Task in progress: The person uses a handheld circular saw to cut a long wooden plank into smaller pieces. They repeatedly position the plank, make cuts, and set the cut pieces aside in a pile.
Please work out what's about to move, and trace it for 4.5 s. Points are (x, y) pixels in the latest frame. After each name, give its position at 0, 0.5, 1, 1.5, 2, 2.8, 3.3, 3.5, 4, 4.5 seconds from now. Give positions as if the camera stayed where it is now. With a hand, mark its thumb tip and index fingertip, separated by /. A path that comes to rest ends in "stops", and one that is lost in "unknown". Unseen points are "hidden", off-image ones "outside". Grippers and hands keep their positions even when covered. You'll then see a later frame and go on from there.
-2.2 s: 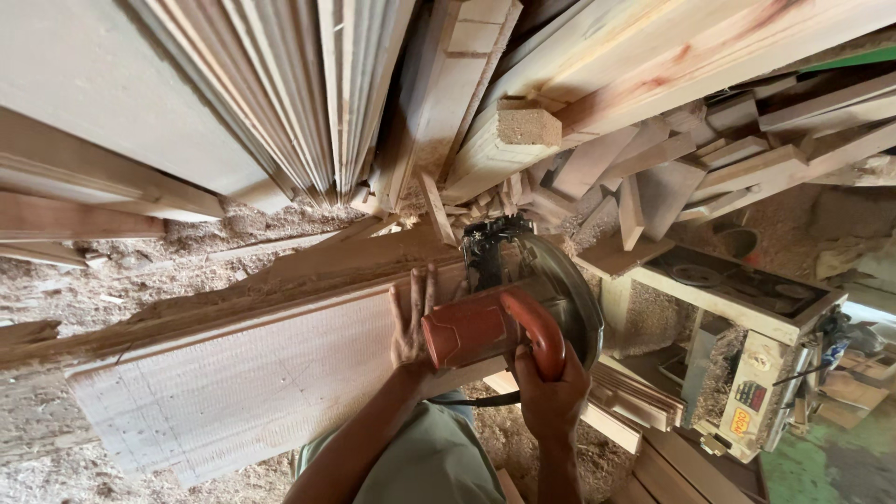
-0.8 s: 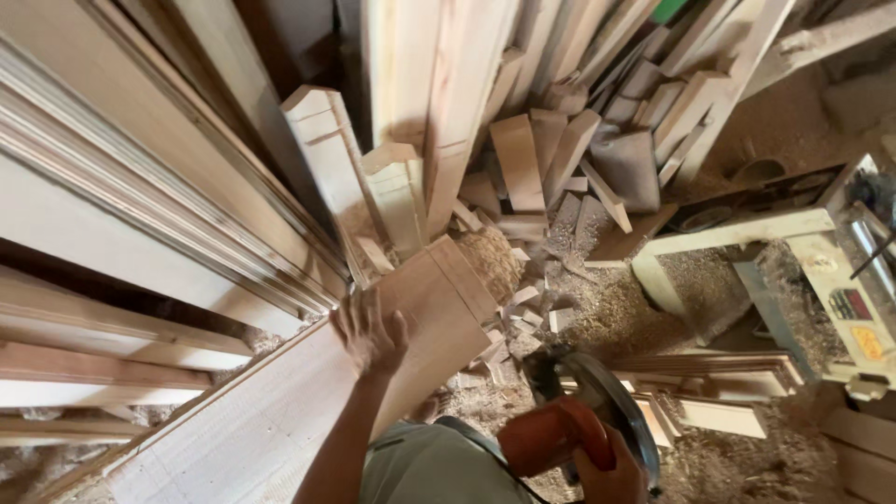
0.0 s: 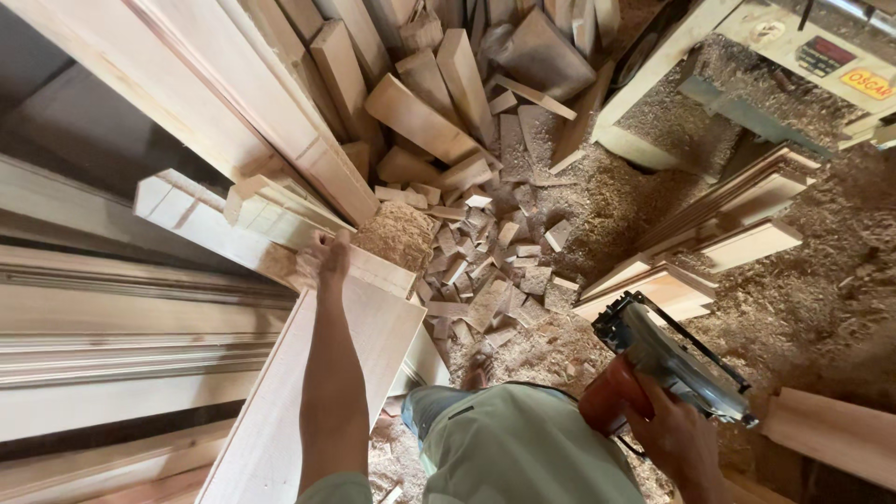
red and grey circular saw: (651, 371) (645, 374) (658, 373) (662, 380) (655, 371) (646, 355) (641, 356) (644, 357) (631, 361) (552, 353)
wide pale wooden plank: (311, 399) (321, 404) (329, 393) (335, 380) (339, 371) (335, 386) (326, 391) (326, 391) (316, 400) (327, 416)
small wooden offcut strip: (375, 269) (379, 270) (376, 267) (380, 267) (381, 259) (377, 269) (417, 255) (399, 261) hidden hidden
left hand: (343, 231)/(329, 241) (336, 237)/(330, 249) (324, 247)/(329, 248) (335, 235)/(321, 235) (341, 234)/(320, 243) (351, 258)/(329, 245) (430, 267)/(417, 288) (388, 252)/(395, 271) (333, 341)/(318, 331) (299, 317)/(302, 332)
right hand: (624, 407)/(638, 371) (615, 419)/(623, 381) (626, 420)/(634, 377) (633, 431)/(626, 386) (621, 436)/(617, 397) (628, 412)/(618, 377) (622, 406)/(614, 379) (618, 408)/(619, 369) (610, 399)/(619, 369) (554, 394)/(562, 359)

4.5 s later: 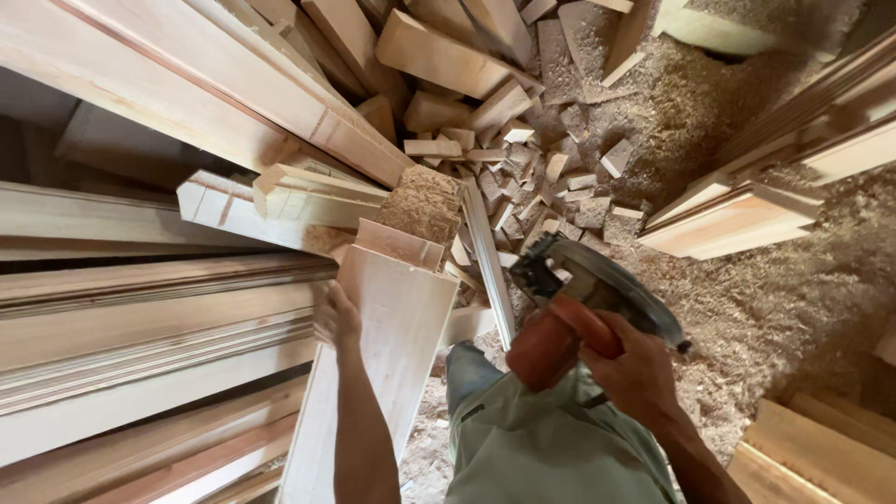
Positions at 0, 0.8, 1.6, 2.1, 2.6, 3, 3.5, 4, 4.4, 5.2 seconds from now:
red and grey circular saw: (581, 305) (425, 322) (416, 321) (411, 316) (394, 317) (363, 310) (449, 312) (628, 332) (658, 321) (592, 278)
wide pale wooden plank: (367, 371) (358, 392) (361, 400) (366, 411) (368, 419) (366, 422) (373, 389) (369, 370) (361, 378) (341, 392)
left hand: (333, 280)/(339, 292) (386, 327)/(359, 304) (385, 325)/(353, 300) (379, 326)/(352, 303) (372, 321)/(343, 301) (339, 317)/(318, 292) (328, 357)/(324, 354) (378, 307)/(358, 294) (523, 291)/(514, 299) (366, 413)/(374, 390)
right hand: (583, 348)/(592, 312) (408, 404)/(397, 350) (395, 397)/(390, 358) (387, 394)/(382, 353) (363, 399)/(361, 359) (323, 387)/(332, 353) (436, 382)/(429, 343) (605, 377)/(611, 337) (632, 363)/(635, 326) (605, 307)/(588, 265)

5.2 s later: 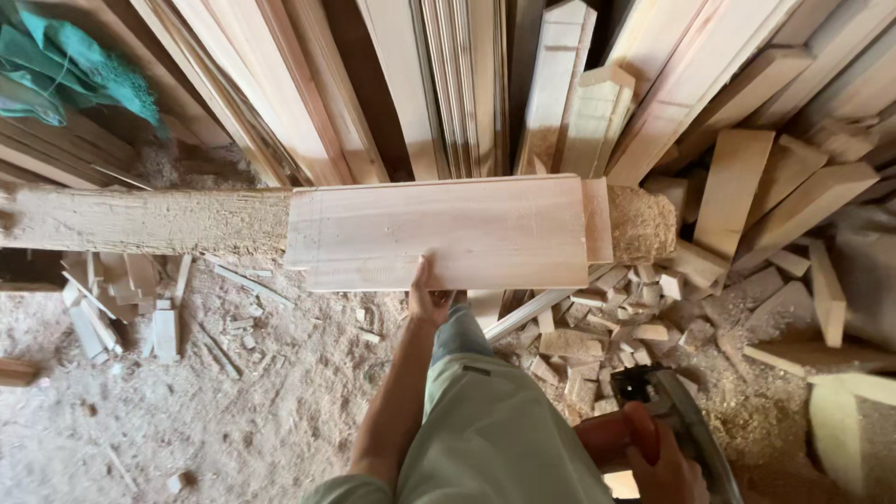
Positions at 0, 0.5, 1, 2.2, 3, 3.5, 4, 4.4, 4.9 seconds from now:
red and grey circular saw: (651, 431) (658, 462) (672, 456) (671, 464) (675, 423) (624, 327) (622, 318) stops
wide pale wooden plank: (445, 234) (415, 249) (306, 285) (413, 276) (506, 221) (483, 200) (455, 192) (457, 188) (457, 185)
left hand: (421, 263)/(435, 260) (371, 260)/(386, 256) (312, 283)/(329, 277) (447, 239)/(402, 231) (545, 187)/(534, 141) (585, 245)/(579, 199) (588, 268)/(580, 215) (582, 273)/(580, 217) (590, 269)/(580, 214)
right hand: (631, 455)/(658, 422) (630, 472)/(665, 446) (641, 461)/(668, 440) (632, 462)/(660, 444) (655, 441)/(691, 433) (610, 346)/(636, 336) stops

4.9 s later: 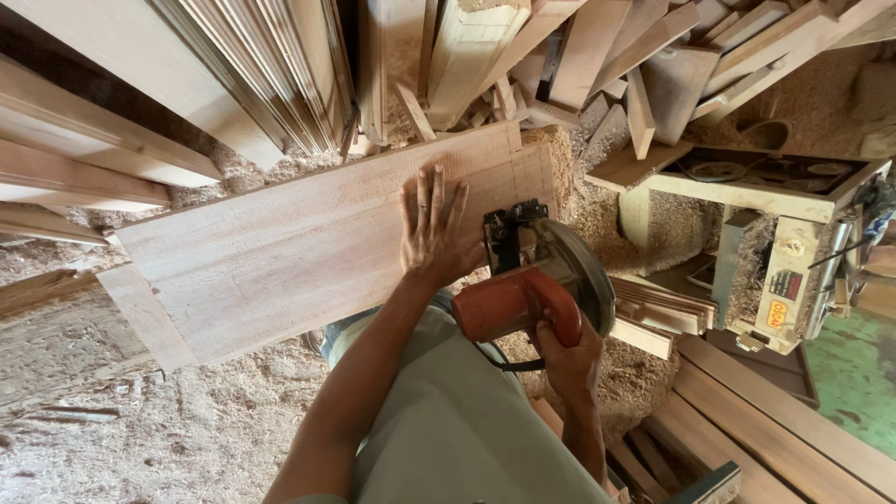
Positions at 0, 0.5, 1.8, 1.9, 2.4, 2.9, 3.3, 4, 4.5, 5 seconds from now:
red and grey circular saw: (536, 284) (537, 280) (531, 258) (530, 254) (529, 241) (527, 229) (527, 216) (522, 181) (524, 159) (526, 107)
wide pale wooden plank: (329, 241) (330, 239) (328, 242) (328, 241) (326, 240) (326, 243) (327, 245) (318, 220) (314, 239) (301, 236)
left hand: (488, 236)/(462, 180) (487, 241)/(464, 180) (483, 242)/(478, 189) (485, 241)/(476, 187) (475, 235)/(472, 185) (458, 218)/(471, 185) (449, 233)/(473, 186) (508, 234)/(496, 171) (486, 239)/(483, 192) (466, 239)/(464, 204)
right hand: (545, 324)/(550, 299) (543, 321)/(550, 297) (540, 299)/(546, 275) (539, 295)/(544, 270) (537, 281)/(544, 258) (538, 269)/(546, 244) (536, 258)/(545, 231) (533, 230)/(540, 204) (530, 205)/(539, 182) (522, 141)/(535, 108)

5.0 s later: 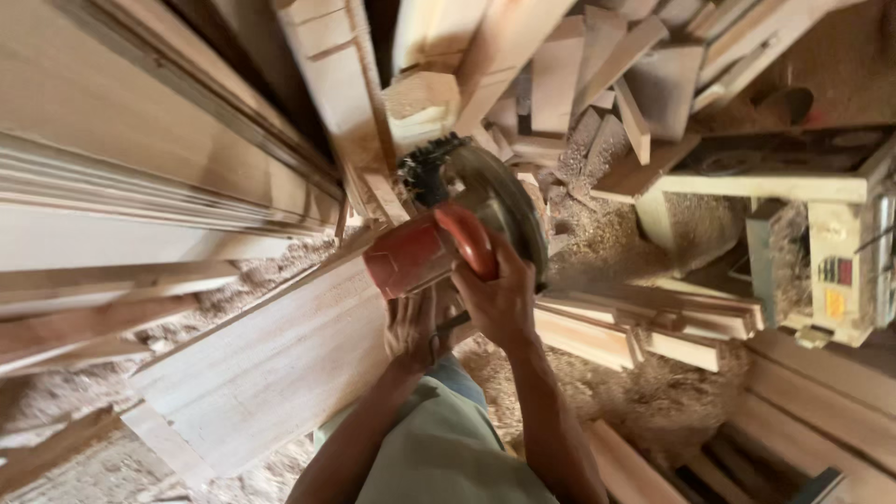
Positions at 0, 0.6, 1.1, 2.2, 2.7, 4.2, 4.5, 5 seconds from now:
red and grey circular saw: (459, 228) (599, 411) (600, 457) (615, 444) (599, 445) (596, 400) (604, 396) (609, 394)
wide pale wooden plank: (287, 357) (355, 339) (325, 308) (360, 296) (386, 300) (357, 344) (371, 334) (377, 339)
left hand: (444, 327)/(437, 294) (448, 276)/(443, 260) (478, 188)/(464, 174) (453, 189)/(439, 180) (450, 192)/(446, 182) (378, 359)/(320, 372) (406, 369)/(369, 389) (446, 351)/(424, 311)
right hand: (459, 261)/(469, 226) (590, 427)/(609, 405) (581, 466)/(601, 449) (581, 458)/(596, 437) (567, 468)/(584, 441) (576, 417)/(584, 386) (581, 413)/(591, 383) (602, 414)/(615, 388)

